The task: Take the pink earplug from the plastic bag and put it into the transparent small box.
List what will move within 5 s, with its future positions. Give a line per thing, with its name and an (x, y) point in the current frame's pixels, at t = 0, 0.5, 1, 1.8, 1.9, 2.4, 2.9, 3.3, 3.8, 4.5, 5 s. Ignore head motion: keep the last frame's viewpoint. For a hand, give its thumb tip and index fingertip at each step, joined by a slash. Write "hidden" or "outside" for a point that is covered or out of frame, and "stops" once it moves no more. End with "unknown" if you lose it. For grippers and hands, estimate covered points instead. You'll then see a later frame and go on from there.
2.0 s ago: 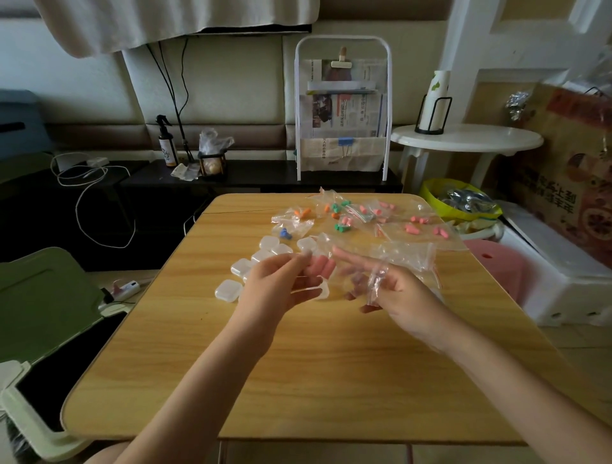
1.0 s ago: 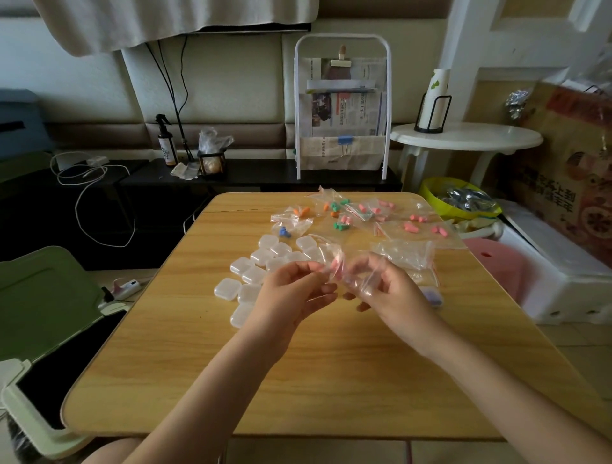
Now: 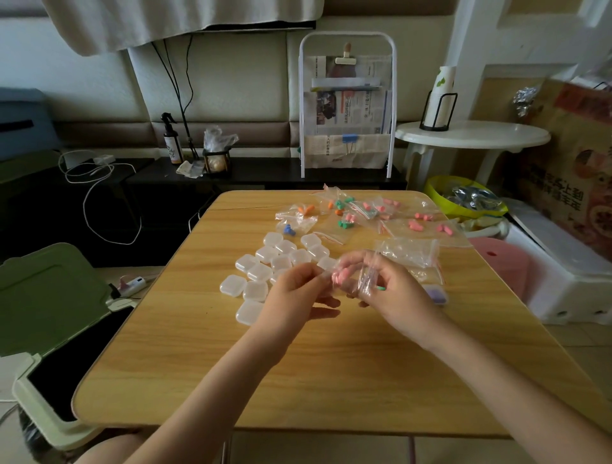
small clear zip bag: (352, 277) (346, 277) (348, 272) (343, 283) (341, 279) (340, 283) (329, 288) (317, 265) (336, 272) (406, 245) (415, 255)
pair of pink earplugs: (340, 276) (334, 275) (331, 266) (327, 288) (330, 284) (333, 283) (335, 289) (368, 254) (360, 259) (429, 235) hidden
small transparent hinged box: (322, 285) (322, 285) (322, 285) (322, 285) (322, 285) (322, 285) (322, 285) (322, 285) (322, 285) (322, 283) (332, 271)
left hand: (331, 274)/(336, 285) (332, 282)/(335, 284) (319, 271)/(328, 275) (322, 269)/(324, 271) (323, 270)/(322, 272) (325, 285)/(318, 281) (301, 280)/(294, 276) (280, 269)/(271, 266) (304, 263)/(296, 265) (325, 287)/(326, 264) (340, 282)/(335, 250)
right hand: (335, 280)/(336, 267) (328, 279)/(319, 261) (337, 279)/(335, 270) (342, 291)/(328, 276) (345, 284)/(333, 271) (331, 293)/(326, 270) (335, 295)/(329, 286) (366, 259)/(359, 252) (357, 270)/(351, 259) (420, 236)/(425, 235) (380, 254)/(358, 263)

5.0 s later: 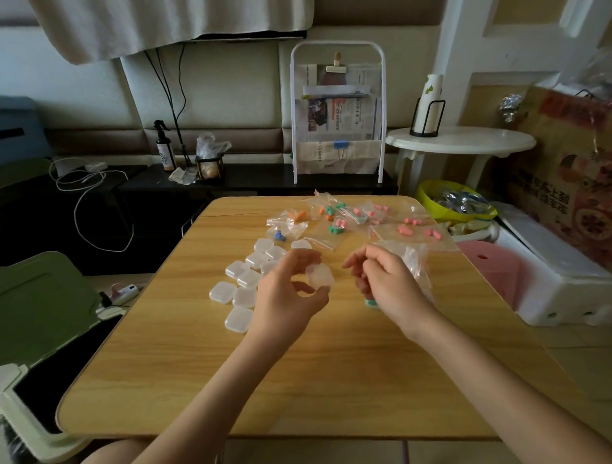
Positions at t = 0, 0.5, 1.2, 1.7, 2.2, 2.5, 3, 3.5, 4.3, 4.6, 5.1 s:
pair of pink earplugs: hidden hidden hidden hidden (341, 267) (333, 271) (326, 278) (318, 285) (318, 288) (318, 296) (324, 292)
small transparent hinged box: (319, 276) (318, 275) (313, 282) (311, 278) (310, 277) (313, 278) (319, 283) (318, 283) (316, 285) (318, 292) (321, 286)
left hand: (328, 288)/(322, 256) (332, 301)/(324, 264) (310, 289)/(302, 268) (311, 281)/(301, 258) (316, 288)/(307, 261) (320, 289)/(310, 263) (324, 281)/(321, 266) (316, 277)/(320, 263) (310, 276)/(319, 262) (317, 288)/(319, 267) (313, 276)/(296, 273)
right hand: (367, 259)/(345, 268) (316, 269)/(317, 274) (323, 288)/(327, 287) (323, 271)/(309, 286) (329, 272)/(322, 261) (322, 274)/(320, 263) (321, 283)/(316, 275) (322, 281)/(321, 274) (325, 274)/(323, 276) (325, 287)/(318, 287) (312, 298)/(316, 234)

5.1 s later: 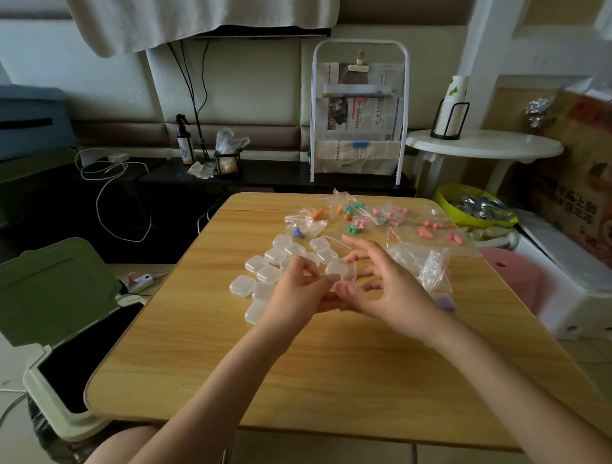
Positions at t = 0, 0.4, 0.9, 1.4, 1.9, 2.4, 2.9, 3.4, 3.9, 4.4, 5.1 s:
pair of pink earplugs: (347, 290) (383, 255) (444, 266) (456, 331) stops
small transparent hinged box: (344, 284) (385, 255) (447, 264) (457, 330) (452, 331) stops
clear zip bag with red strip: (370, 222) (370, 222) (370, 222) (370, 222) (370, 222) (370, 222) (370, 222) (370, 222) (370, 222) (361, 224) (327, 261)
pair of pink earplugs: (359, 223) (359, 223) (359, 223) (359, 223) (359, 223) (359, 223) (359, 223) (359, 223) hidden hidden (340, 254)
small transparent hinged box: (255, 313) (255, 313) hidden hidden hidden (270, 314) (274, 314) (289, 308) (296, 304) (303, 301) (296, 310)
left hand: (336, 274)/(319, 270) (320, 277)/(318, 270) (305, 288)/(310, 279) (296, 300)/(298, 282) (293, 304)/(296, 286) (284, 310)/(291, 285) (270, 311)/(292, 284) (304, 307)/(308, 283) (325, 294)/(324, 281) (326, 296)/(327, 288) (318, 271)/(308, 264)
right hand: (334, 296)/(341, 232) (374, 256)/(380, 245) (433, 268)/(441, 253) (452, 328)/(450, 311) (414, 321)/(413, 302) (448, 296)/(429, 295) (449, 301)/(429, 301) (435, 266)/(425, 282) (366, 229)/(361, 219) (364, 232)/(363, 229) (336, 279)/(336, 236)

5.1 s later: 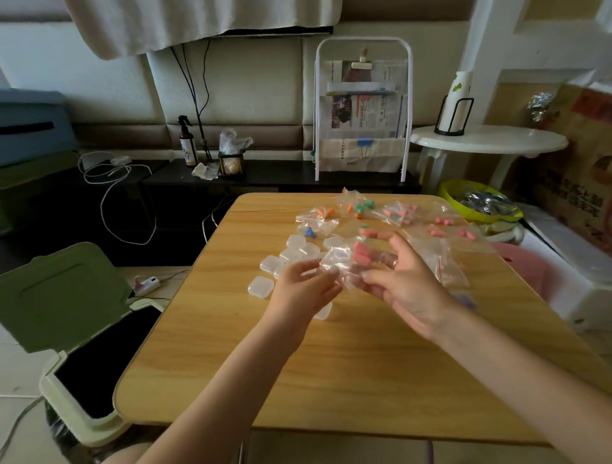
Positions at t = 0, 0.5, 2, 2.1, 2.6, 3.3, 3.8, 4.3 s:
clear zip bag with red strip: (352, 261) (363, 284) (365, 277) (364, 276) (365, 272) (369, 275) (378, 274) (369, 284)
pair of pink earplugs: (361, 254) (383, 278) hidden hidden hidden (352, 267) (362, 274) (360, 279)
left hand: (339, 272)/(327, 264) (346, 277)/(333, 275) (355, 281)/(356, 297) (349, 297)/(356, 302) (367, 273)/(357, 299) (343, 268)/(339, 274) (341, 269)/(340, 271) (346, 278)/(332, 267)
right hand: (358, 279)/(356, 236) (383, 272)/(391, 250) (364, 266)/(373, 291) (365, 266)/(372, 289) (367, 289)/(344, 291) (365, 288)/(351, 250) (370, 275)/(364, 269) (353, 284)/(339, 269)

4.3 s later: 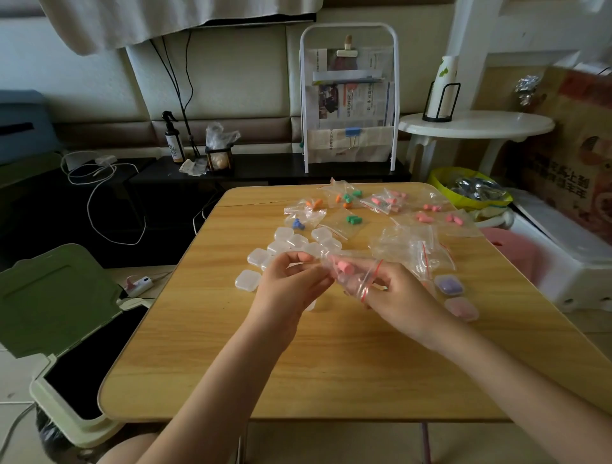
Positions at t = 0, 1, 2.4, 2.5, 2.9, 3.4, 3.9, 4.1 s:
clear zip bag with red strip: (351, 271) (349, 266) (402, 247) (402, 248) (405, 246) (420, 243) stops
pair of pink earplugs: (344, 267) (354, 271) hidden hidden hidden (383, 283) hidden hidden
small transparent hinged box: (310, 303) hidden (308, 294) (308, 298) (316, 290) (355, 278) (363, 275) (360, 269)
left hand: (330, 267)/(317, 256) (317, 272)/(301, 262) (322, 296)/(315, 270) (314, 301)/(314, 274) (332, 299)/(321, 269) (352, 297)/(355, 253) (373, 292)/(361, 259) (366, 284)/(359, 248)
right hand: (337, 272)/(323, 257) (340, 274)/(337, 267) (419, 227)/(430, 253) (421, 231)/(438, 256) (438, 215)/(437, 223) (341, 281)/(345, 259) (365, 251)/(357, 289) (362, 253)/(350, 284)

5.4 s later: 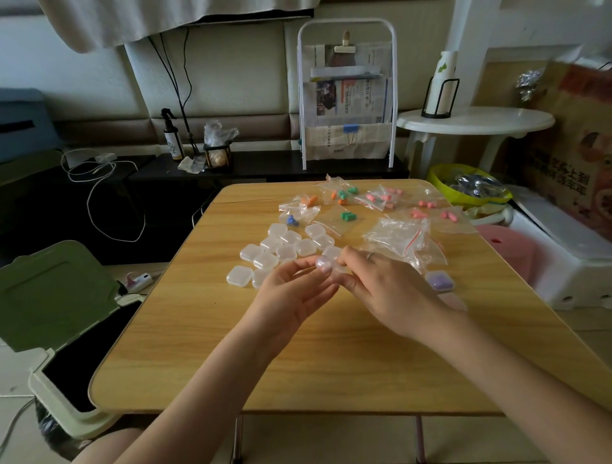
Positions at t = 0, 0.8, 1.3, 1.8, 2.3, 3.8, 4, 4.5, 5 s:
pair of pink earplugs: hidden hidden hidden (363, 268) (339, 301) (322, 282) (321, 282) (322, 281) (333, 281)
small transparent hinged box: (330, 264) (330, 270) (335, 272) (339, 275) (334, 284) (324, 277) (323, 277) (323, 277) (331, 275)
left hand: (328, 269)/(331, 261) (326, 273)/(332, 264) (334, 284)/(324, 258) (342, 281)/(337, 259) (331, 282)/(327, 265) (321, 281)/(300, 270) (323, 283)/(301, 269) (321, 281)/(302, 267) (321, 279)/(306, 272)
right hand: (331, 276)/(337, 265) (351, 272)/(330, 255) (362, 250)/(347, 238) (342, 269)/(335, 265) (341, 270)/(330, 256) (330, 286)/(323, 277) (330, 283)/(324, 276) (332, 282)/(325, 280) (329, 288)/(329, 232)

